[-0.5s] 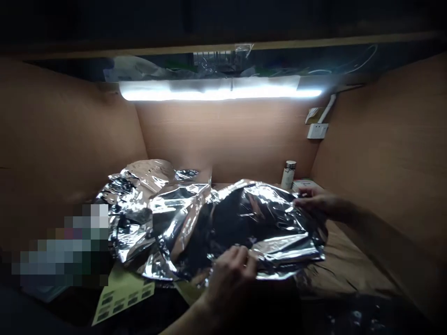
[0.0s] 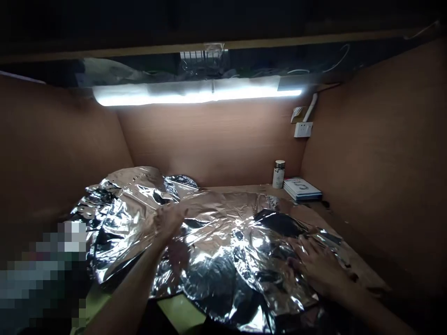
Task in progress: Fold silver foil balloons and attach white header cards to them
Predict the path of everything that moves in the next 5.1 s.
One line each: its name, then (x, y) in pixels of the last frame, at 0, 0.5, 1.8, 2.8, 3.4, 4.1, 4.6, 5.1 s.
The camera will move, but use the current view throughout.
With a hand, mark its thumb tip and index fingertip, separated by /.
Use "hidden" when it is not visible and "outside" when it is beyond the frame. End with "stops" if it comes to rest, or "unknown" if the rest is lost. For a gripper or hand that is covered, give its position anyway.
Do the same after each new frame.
silver foil balloon: (234, 261) (255, 262) (284, 269) (288, 263) (291, 260) (291, 262) (297, 243) (301, 246)
left hand: (197, 212)/(194, 215) (242, 230)/(237, 229) (231, 255)/(236, 252) (271, 264)/(274, 257) (264, 278)/(274, 277) (269, 292)/(279, 279) (286, 241)/(286, 231) (290, 246)/(291, 237)
right hand: (291, 257)/(290, 239) (297, 241)/(297, 228) (281, 303)/(273, 303) (308, 301)/(320, 265) (327, 323)/(303, 301) (334, 302)/(316, 294) (314, 246)/(321, 260) (304, 251)/(302, 235)

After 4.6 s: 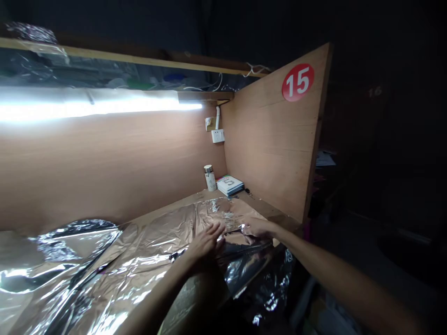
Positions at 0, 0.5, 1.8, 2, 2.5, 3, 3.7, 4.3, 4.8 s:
silver foil balloon: (230, 237) (234, 238) hidden hidden hidden hidden outside outside outside
white header card with colorful stripe: hidden hidden hidden hidden hidden outside (150, 309) (135, 330) (136, 329)
left hand: (221, 242)/(221, 231) (226, 244)/(226, 234) outside unknown
right hand: (242, 233)/(248, 242) (237, 241)/(233, 228) unknown

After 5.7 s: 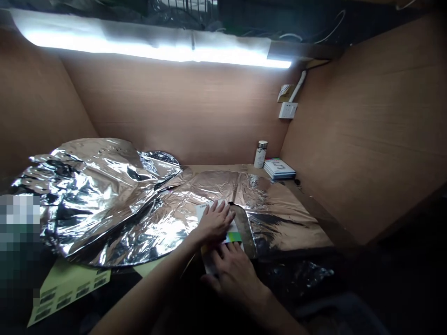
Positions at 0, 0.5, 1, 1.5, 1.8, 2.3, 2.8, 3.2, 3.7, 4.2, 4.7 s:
left hand: (230, 215)/(231, 205) (234, 224)/(233, 210) (216, 252)/(216, 260) (216, 241)/(213, 254) (216, 252)/(213, 260) (220, 268)/(224, 249) (216, 246)/(215, 257) (213, 241)/(216, 241) (174, 231)/(182, 224) (169, 239)/(177, 228) (169, 239)/(177, 228)
right hand: (206, 283)/(209, 254) (237, 269)/(227, 253) (234, 249)/(233, 254) (233, 241)/(232, 243) (231, 247)/(228, 248) (232, 269)/(225, 241) (233, 244)/(232, 244) (229, 264)/(222, 247) (215, 253)/(206, 241) (181, 272)/(170, 282) (176, 269)/(167, 270)

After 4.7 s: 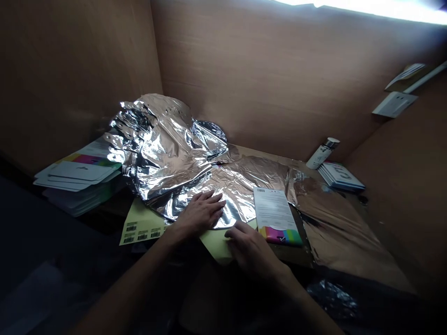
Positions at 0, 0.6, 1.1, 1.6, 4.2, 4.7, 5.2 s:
white header card with colorful stripe: (276, 216) (274, 214) (271, 213) (268, 221) (341, 169) stops
silver foil balloon: (220, 184) (220, 184) (220, 184) (220, 184) (220, 184) (277, 193) (284, 188)
left hand: (223, 212)/(228, 204) (222, 212)/(226, 203) (221, 212)/(226, 203) (263, 257)/(276, 236) unknown
right hand: (233, 244)/(225, 243) (283, 226)/(283, 226) (280, 226)/(283, 226) (287, 247)/(286, 245) (368, 164)/(363, 167) outside/(426, 279) outside

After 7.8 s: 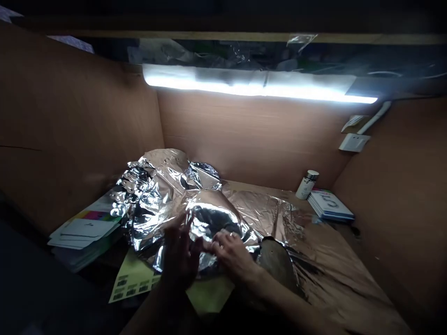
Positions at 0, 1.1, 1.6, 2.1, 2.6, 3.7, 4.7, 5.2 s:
silver foil balloon: (206, 223) (253, 245) (251, 254) (270, 267) (275, 281) (306, 284) (306, 253) (303, 260)
left hand: (203, 236)/(197, 214) (273, 293)/(276, 270) (218, 190)/(211, 193) (271, 262)/(272, 264) (277, 276)/(284, 257) (322, 312)/(325, 314) (295, 237)/(288, 249) (283, 274)/(302, 274)

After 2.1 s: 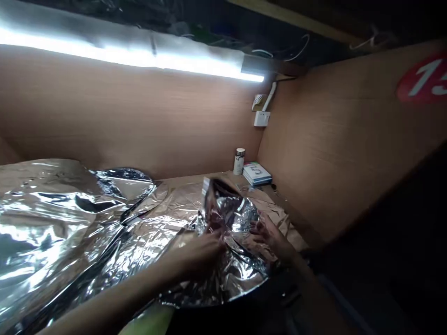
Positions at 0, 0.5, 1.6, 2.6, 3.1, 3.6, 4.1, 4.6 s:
silver foil balloon: (220, 251) (229, 261) (255, 246) (253, 220) (252, 227) (250, 220) (250, 234) (248, 228)
left hand: (213, 251)/(214, 252) (220, 261)/(225, 239) (255, 269)/(258, 269) (234, 214)/(230, 227) (226, 254)/(241, 245) (234, 216)/(228, 223) (227, 251)/(227, 224) (226, 234)/(216, 217)
right hand: (254, 225)/(256, 212) (261, 225)/(262, 218) (285, 289)/(264, 256) (258, 239)/(252, 217) (266, 248)/(253, 242) (267, 214)/(263, 219) (260, 247)/(265, 244) (255, 226)/(256, 227)

